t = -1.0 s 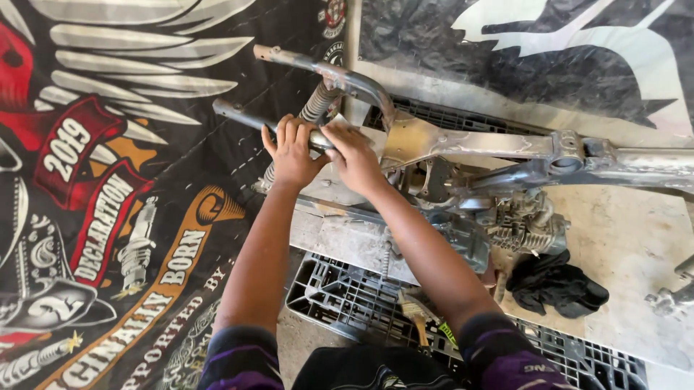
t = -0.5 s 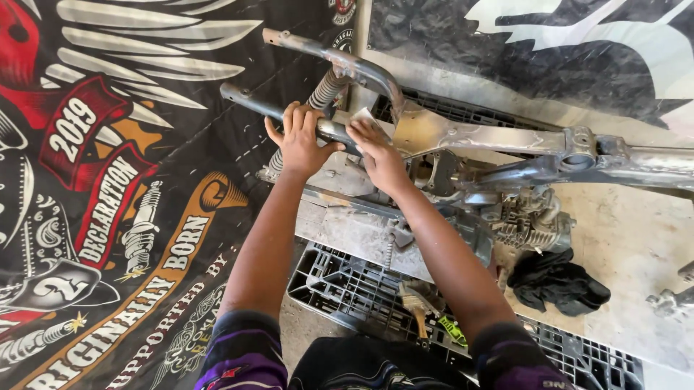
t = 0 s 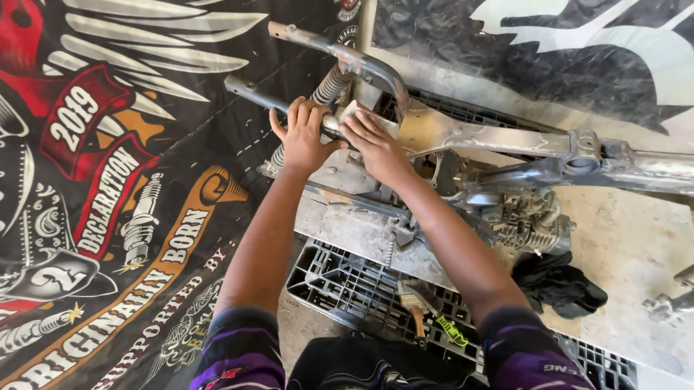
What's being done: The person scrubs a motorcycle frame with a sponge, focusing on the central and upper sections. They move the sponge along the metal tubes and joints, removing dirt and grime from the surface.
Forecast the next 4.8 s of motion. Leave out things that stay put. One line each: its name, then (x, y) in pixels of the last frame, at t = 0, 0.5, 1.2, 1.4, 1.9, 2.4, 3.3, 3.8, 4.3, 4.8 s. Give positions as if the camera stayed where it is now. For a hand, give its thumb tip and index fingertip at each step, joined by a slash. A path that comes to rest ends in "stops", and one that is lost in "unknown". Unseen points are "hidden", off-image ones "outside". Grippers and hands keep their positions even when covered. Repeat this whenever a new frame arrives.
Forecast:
small white sanding sponge: (358, 115) (351, 111) (327, 105) (336, 108) (347, 118) (358, 129) (373, 122) (426, 131) (420, 142) (517, 143)
left hand: (344, 147)/(326, 112) (334, 144)/(307, 107) (332, 144)/(301, 103) (331, 145)/(300, 103) (333, 145)/(301, 102) (327, 145)/(300, 102) (322, 144)/(301, 103) (323, 150)/(300, 104) (322, 151)/(298, 103) (371, 165)/(368, 125)
right hand: (354, 138)/(337, 125) (336, 134)/(320, 124) (323, 118)/(298, 108) (336, 126)/(313, 116) (369, 129)/(360, 111) (340, 146)/(325, 139) (383, 148)/(364, 129) (423, 149)/(402, 146) (414, 161)/(393, 152) (499, 161)/(486, 148)

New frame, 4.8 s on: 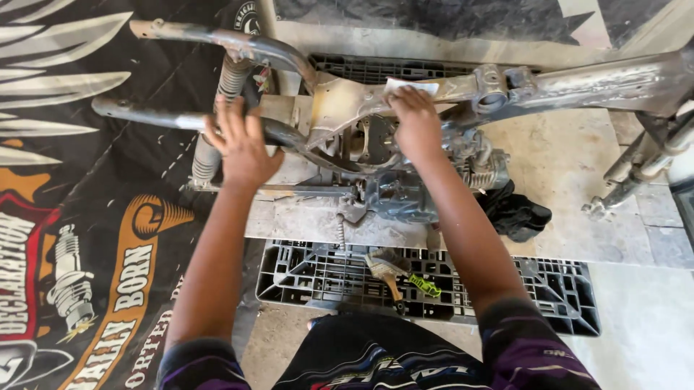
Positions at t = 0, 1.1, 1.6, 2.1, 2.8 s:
small white sanding sponge: (412, 89) (410, 90) (431, 81) (456, 70) (429, 84)
left hand: (280, 152)/(258, 112) (351, 128)/(319, 98) stops
right hand: (401, 111)/(385, 102) (395, 117)/(389, 99) (428, 93)/(407, 79) (415, 103)/(435, 73) (388, 122)/(406, 87)

